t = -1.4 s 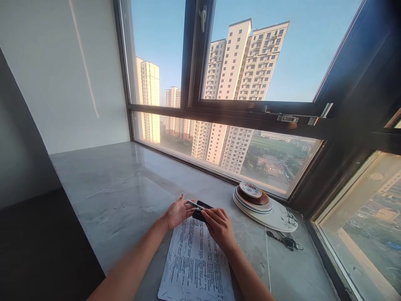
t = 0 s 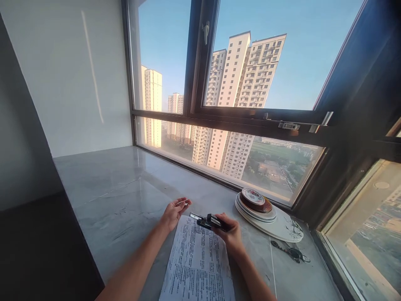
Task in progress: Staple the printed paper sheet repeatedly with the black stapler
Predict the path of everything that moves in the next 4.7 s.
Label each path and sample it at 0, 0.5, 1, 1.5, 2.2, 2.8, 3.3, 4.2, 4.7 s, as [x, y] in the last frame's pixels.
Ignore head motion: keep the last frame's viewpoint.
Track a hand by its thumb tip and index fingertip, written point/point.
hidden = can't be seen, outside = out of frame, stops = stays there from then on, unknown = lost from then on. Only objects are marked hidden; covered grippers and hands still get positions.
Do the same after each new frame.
black stapler: [213, 223] [203, 241] [203, 241] [203, 241] [203, 240] [211, 221] stops
strip of silver staples: [182, 203] [199, 213] [183, 205] [182, 208] [195, 207] [190, 205] [193, 208] [195, 213] hidden
short strip of silver staples: hidden [202, 217] [223, 216] stops
left hand: [187, 202]/[187, 199] [200, 213]/[201, 209] [189, 207]/[190, 205] [184, 213]/[185, 207] [199, 210]/[195, 206] [191, 205]/[192, 202] [195, 205]/[196, 204] [201, 217]/[200, 216] [198, 215]/[201, 213]
right hand: [211, 227]/[210, 219] [210, 227]/[200, 221] [219, 214]/[215, 211] [222, 217]/[218, 214] [208, 243]/[202, 230] [211, 223]/[212, 215] stops

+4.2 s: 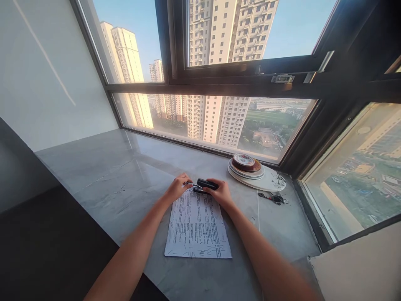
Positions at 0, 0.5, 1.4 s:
black stapler: [206, 186] [208, 185] [201, 193]
left hand: [194, 184]/[194, 184] [191, 183]/[195, 181] [193, 199]/[196, 183]
right hand: [204, 189]/[205, 181] [206, 187]/[207, 180] [198, 197]/[196, 189]

